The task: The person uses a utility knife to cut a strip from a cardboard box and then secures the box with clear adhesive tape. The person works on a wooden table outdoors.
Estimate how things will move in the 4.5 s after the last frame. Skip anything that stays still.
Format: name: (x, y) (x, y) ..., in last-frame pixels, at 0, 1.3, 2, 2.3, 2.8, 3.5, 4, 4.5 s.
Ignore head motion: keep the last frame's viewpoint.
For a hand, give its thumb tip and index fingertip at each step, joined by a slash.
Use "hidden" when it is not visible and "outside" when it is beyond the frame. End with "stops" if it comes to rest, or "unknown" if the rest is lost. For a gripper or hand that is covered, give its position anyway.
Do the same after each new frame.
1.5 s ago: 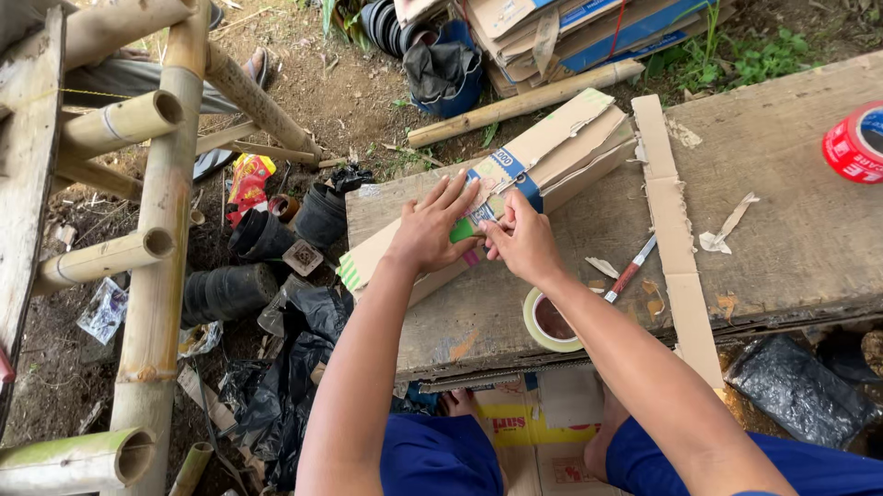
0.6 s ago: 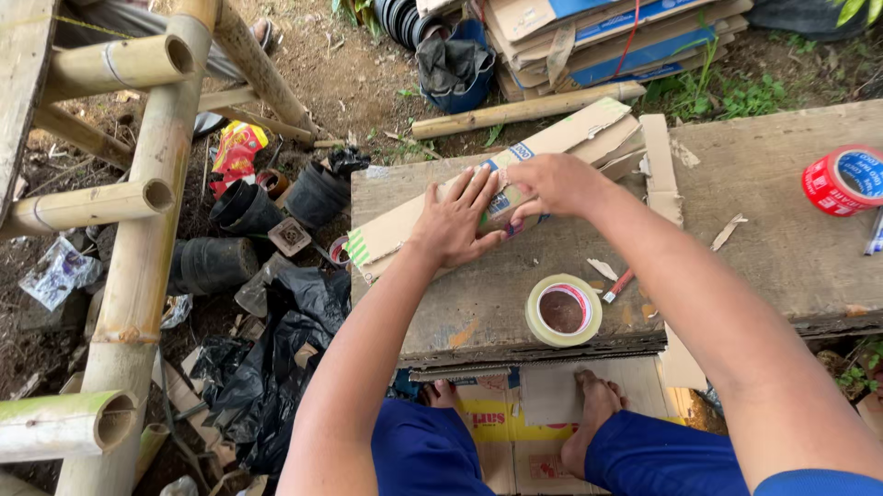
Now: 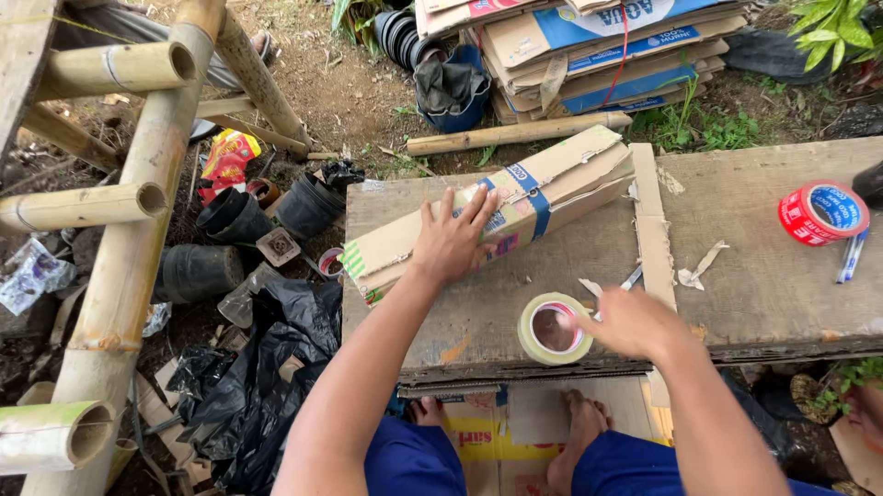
long cardboard box: (488, 215) (507, 241) (507, 241) (507, 241) (507, 241) (500, 231) (501, 236) (505, 240)
clear tape roll: (555, 329) (481, 207) (485, 200) (488, 199) (488, 197) (494, 200) (502, 211) (496, 214)
left hand: (492, 247)/(494, 190) (478, 245)/(476, 242) (461, 158)/(458, 167) (469, 147)/(467, 143) (472, 160)/(466, 159) (478, 198)/(486, 191) (467, 195)/(472, 187) (513, 295)/(464, 221)
right hand: (561, 318)/(612, 330) (506, 201)/(504, 189) (508, 200)/(494, 196) (509, 197)/(494, 194) (488, 223)/(491, 200) (505, 205)/(496, 194) (525, 204)/(502, 199) (515, 205)/(513, 212)

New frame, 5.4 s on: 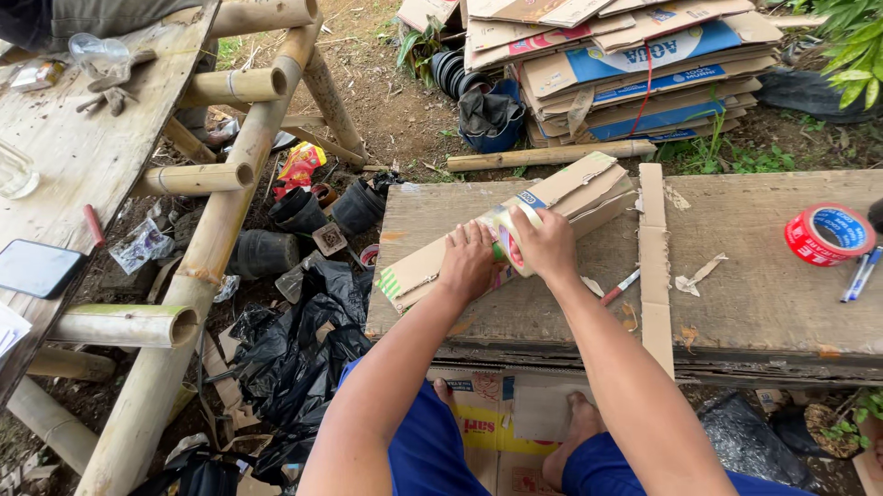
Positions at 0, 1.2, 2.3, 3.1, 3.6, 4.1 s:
long cardboard box: (505, 231) (469, 192) (480, 215) (512, 273) (504, 249) (521, 258)
clear tape roll: (521, 240) (481, 197) (507, 263) (515, 274) (511, 257) (522, 256)
left hand: (503, 269)/(480, 224) (471, 249)/(450, 169) (468, 256)/(460, 174) (480, 276)/(491, 228) (496, 301)/(475, 237) (497, 321)/(475, 237)
right hand: (515, 211)/(515, 233) (479, 163)/(474, 188) (508, 243)/(505, 258) (513, 243)/(505, 254) (522, 238)/(515, 233) (524, 230)/(517, 239)

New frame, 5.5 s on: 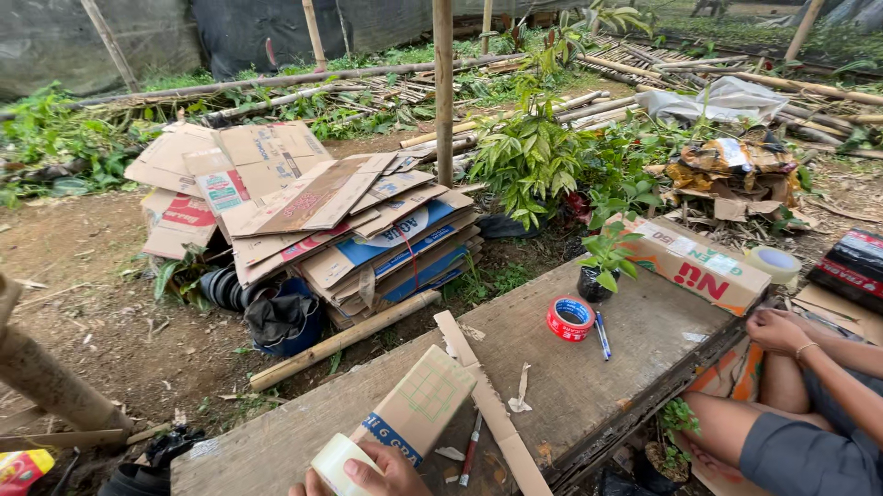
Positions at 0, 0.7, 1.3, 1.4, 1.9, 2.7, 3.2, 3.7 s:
long cardboard box: hidden (355, 464) (346, 484) (345, 490) (336, 470) (342, 472) (330, 462) (311, 436)
clear tape roll: (345, 468) (344, 474) (347, 467) (344, 473) (317, 463) outside outside (313, 451)
right hand: (354, 459)/(336, 458) (344, 460)/(329, 465) (354, 468)/(338, 461) (352, 467)/(336, 458) (316, 445)/(317, 455) outside outside (310, 442)/(308, 434)

